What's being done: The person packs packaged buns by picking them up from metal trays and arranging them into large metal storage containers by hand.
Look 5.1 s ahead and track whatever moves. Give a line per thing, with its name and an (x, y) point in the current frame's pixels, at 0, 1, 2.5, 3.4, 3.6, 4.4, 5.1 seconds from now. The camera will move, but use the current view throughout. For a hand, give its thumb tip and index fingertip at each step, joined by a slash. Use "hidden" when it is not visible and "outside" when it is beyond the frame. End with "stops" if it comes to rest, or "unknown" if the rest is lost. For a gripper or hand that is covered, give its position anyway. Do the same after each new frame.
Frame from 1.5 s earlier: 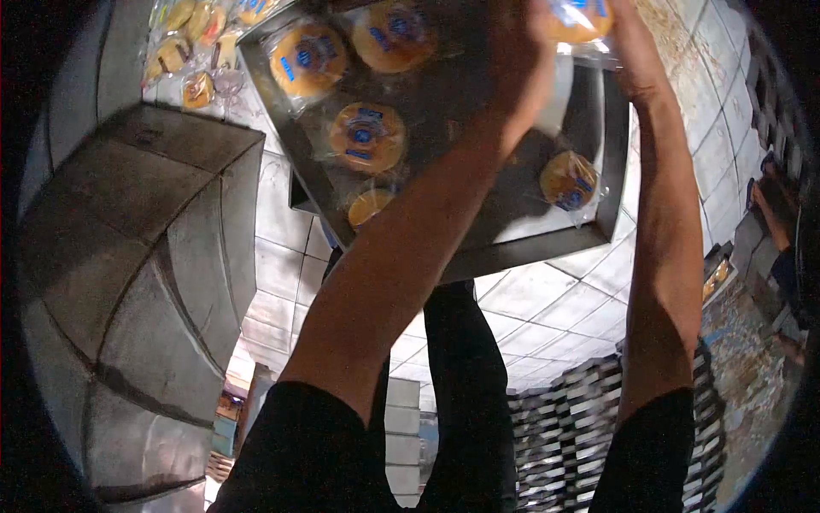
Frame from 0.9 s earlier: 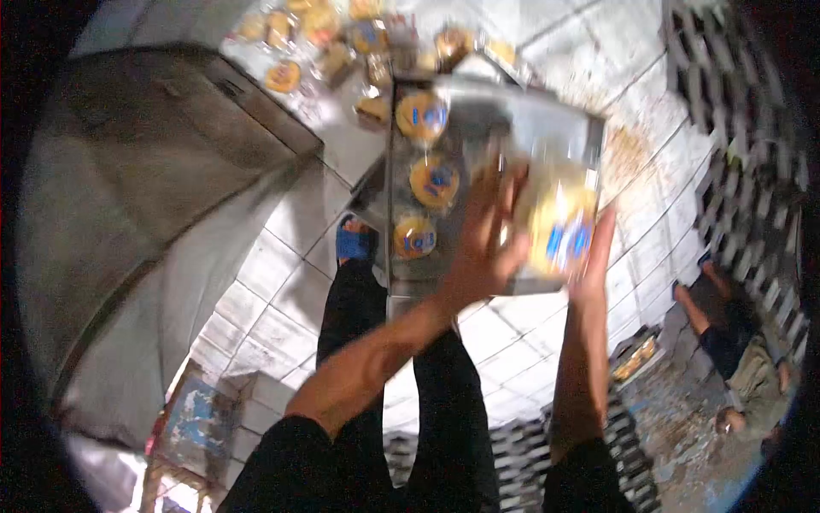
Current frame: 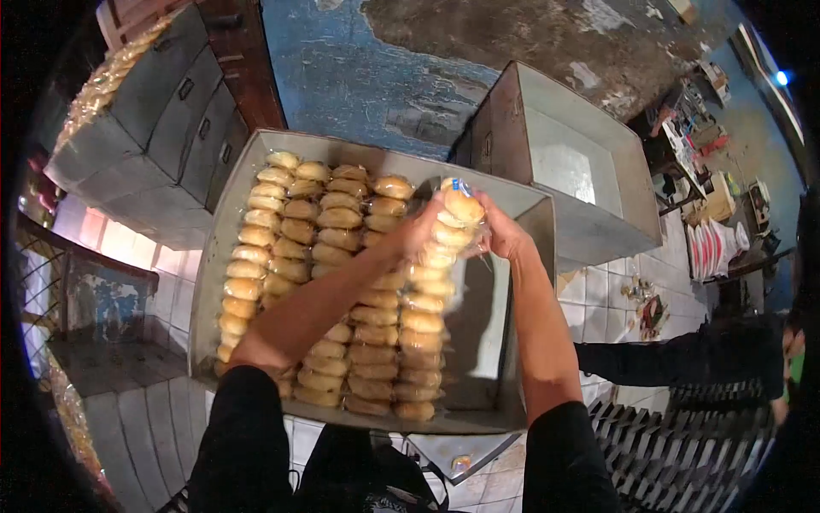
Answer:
stack of wrapped buns with blue labels: (451, 224) (423, 244) hidden hidden hidden (429, 230) (429, 230)
stack of wrapped buns with blue labels: hidden hidden (446, 452) (480, 407) (480, 417) (526, 419) (467, 385)
left hand: (441, 195)/(462, 203) (438, 245)/(468, 227) (472, 455)/(465, 451) (487, 406)/(484, 395) (483, 418)/(486, 407) (524, 486)/(524, 433) (466, 384)/(487, 340)
right hand: (478, 188)/(456, 203) (453, 274)/(453, 274) (463, 463)/(461, 462) (500, 416)/(493, 410) (498, 425)/(492, 416) (570, 454)/(551, 422) (477, 388)/(488, 378)

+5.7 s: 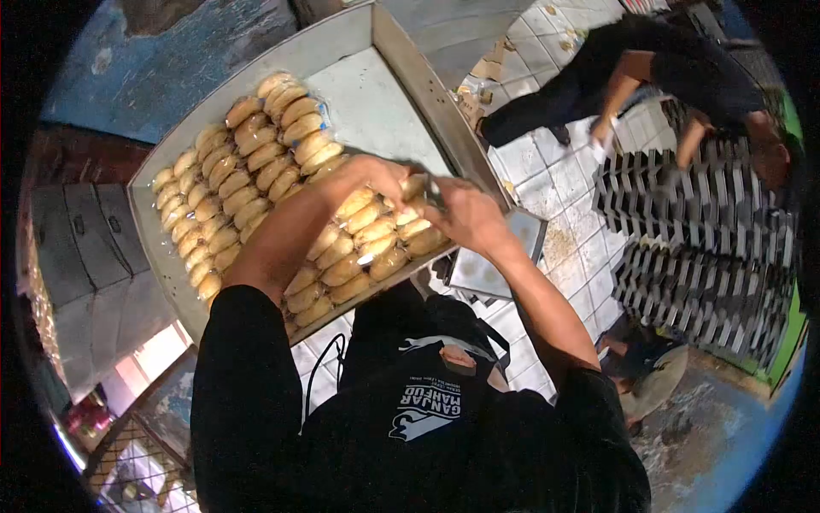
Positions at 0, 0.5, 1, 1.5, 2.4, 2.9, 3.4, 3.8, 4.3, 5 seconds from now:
stack of wrapped buns with green labels: hidden hidden hidden hidden (524, 242) (517, 237) (517, 222) (495, 218) (543, 284) (379, 140)
left hand: (399, 215)/(412, 188) (524, 363)/(555, 311) (566, 344)/(577, 311) (500, 259)/(500, 252) (522, 242)/(527, 236) (518, 235)/(518, 230) (513, 216)/(517, 207) (495, 227)/(486, 215) (546, 307)/(536, 276) (370, 132)/(362, 102)
right hand: (423, 213)/(437, 187) (491, 372)/(499, 365) (503, 353)/(501, 354) (488, 279)/(494, 266) (529, 244)/(522, 241) (528, 236)/(523, 234) (528, 220)/(522, 215) (505, 217)/(497, 215) (563, 294)/(546, 279) (376, 99)/(386, 127)

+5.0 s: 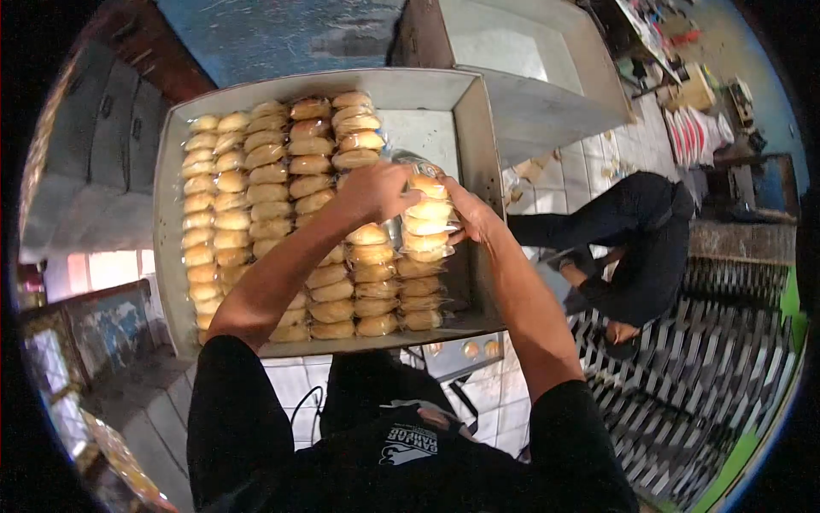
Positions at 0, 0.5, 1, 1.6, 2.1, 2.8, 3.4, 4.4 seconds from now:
stack of wrapped buns with green labels: (427, 215) (410, 209) (404, 229) stops
stack of wrapped buns with green labels: hidden hidden hidden hidden (491, 347) (447, 343) (454, 345) (421, 115)
left hand: (426, 207)/(429, 172) (418, 198)/(438, 170) (388, 187)/(417, 166) (481, 390)/(480, 386) (463, 355)/(459, 358) (447, 343)/(440, 340) (451, 353)/(444, 342) (410, 122)/(408, 117)
right hand: (440, 174)/(432, 199) (423, 228)/(443, 225) (435, 263)/(445, 222) (490, 360)/(495, 357) (485, 350)/(496, 348) (455, 344)/(453, 341) (464, 351)/(463, 344) (442, 99)/(424, 109)

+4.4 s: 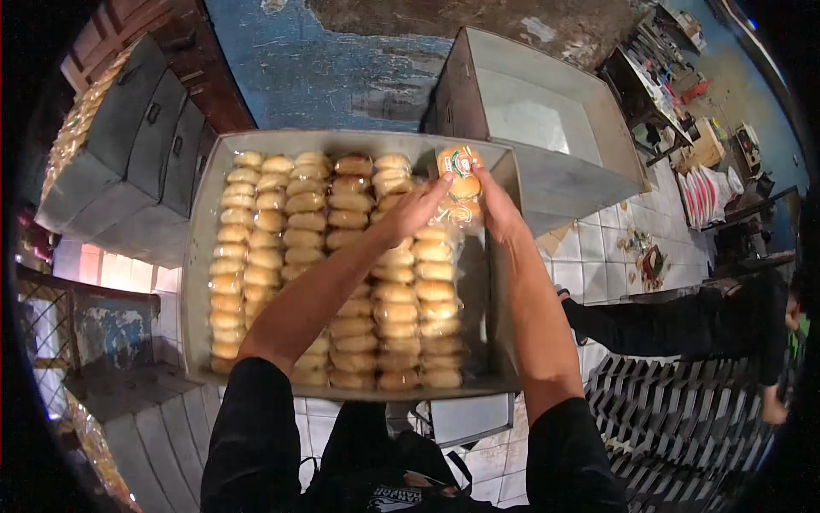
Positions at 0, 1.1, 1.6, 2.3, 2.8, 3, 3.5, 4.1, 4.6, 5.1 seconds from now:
stack of wrapped buns with green labels: (459, 182) (431, 202) stops
left hand: (452, 188)/(448, 183) (432, 206)/(451, 176) (467, 449)/(500, 428) (483, 418)/(481, 388) (461, 311)/(454, 296) (454, 313)/(450, 298) (444, 505)/(479, 492) (423, 476)/(433, 463) (417, 427)/(423, 419) (474, 404)/(475, 398)
right hand: (479, 168)/(461, 177) (475, 189)/(456, 192) (533, 444)/(516, 421) (479, 506)/(482, 490) (428, 351)/(442, 351) (422, 358)/(445, 351) (420, 492)/(427, 486) (410, 495)/(405, 493) (448, 408)/(453, 412) (447, 410)/(449, 414)

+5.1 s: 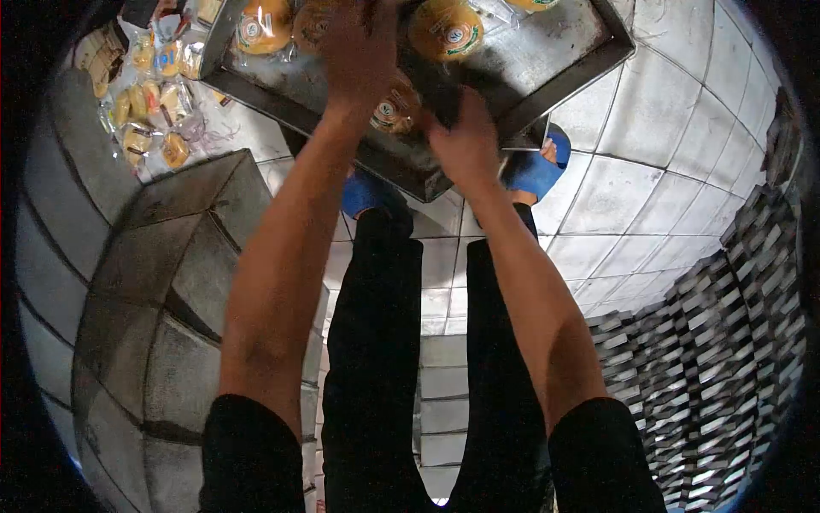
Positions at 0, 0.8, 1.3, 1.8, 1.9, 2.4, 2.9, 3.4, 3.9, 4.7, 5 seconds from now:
stack of wrapped buns with green labels: (397, 105) (538, 39) outside outside outside outside hidden hidden hidden outside outside
left hand: (390, 13)/outside outside outside outside outside (395, 7)/(362, 3) unknown
right hand: (422, 115)/(448, 94) (564, 39)/(536, 32) outside outside outside outside unknown

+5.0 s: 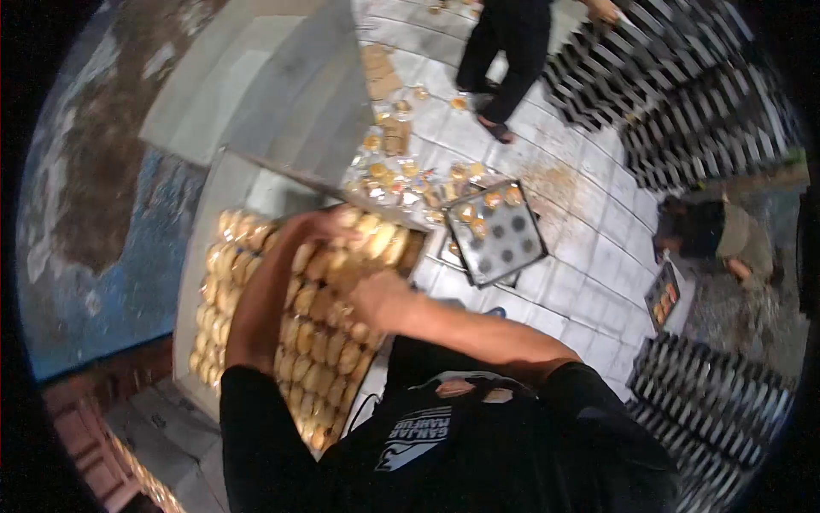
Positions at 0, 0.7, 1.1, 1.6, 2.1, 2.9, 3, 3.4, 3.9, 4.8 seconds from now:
stack of wrapped buns with green labels: hidden hidden hidden (517, 209) (512, 219) (486, 217) (486, 213) (496, 249) (485, 230) (285, 248)
left hand: (360, 241)/(356, 215) (532, 241)/(534, 231) (492, 210)/(495, 201) (503, 213)/(492, 211) (505, 215)/(496, 213) (484, 215)/(481, 209) (483, 214)/(483, 206) (492, 246)/(488, 240) (482, 236)/(475, 232) (278, 277)/(283, 247)
right hand: (361, 324)/(358, 300) (522, 235)/(524, 233) (509, 202)/(514, 192) (517, 209)/(522, 211) (519, 221)/(521, 220) (499, 213)/(487, 214) (498, 212)/(486, 210) (506, 245)/(492, 245) (491, 222)/(486, 224) (277, 245)/(287, 216)

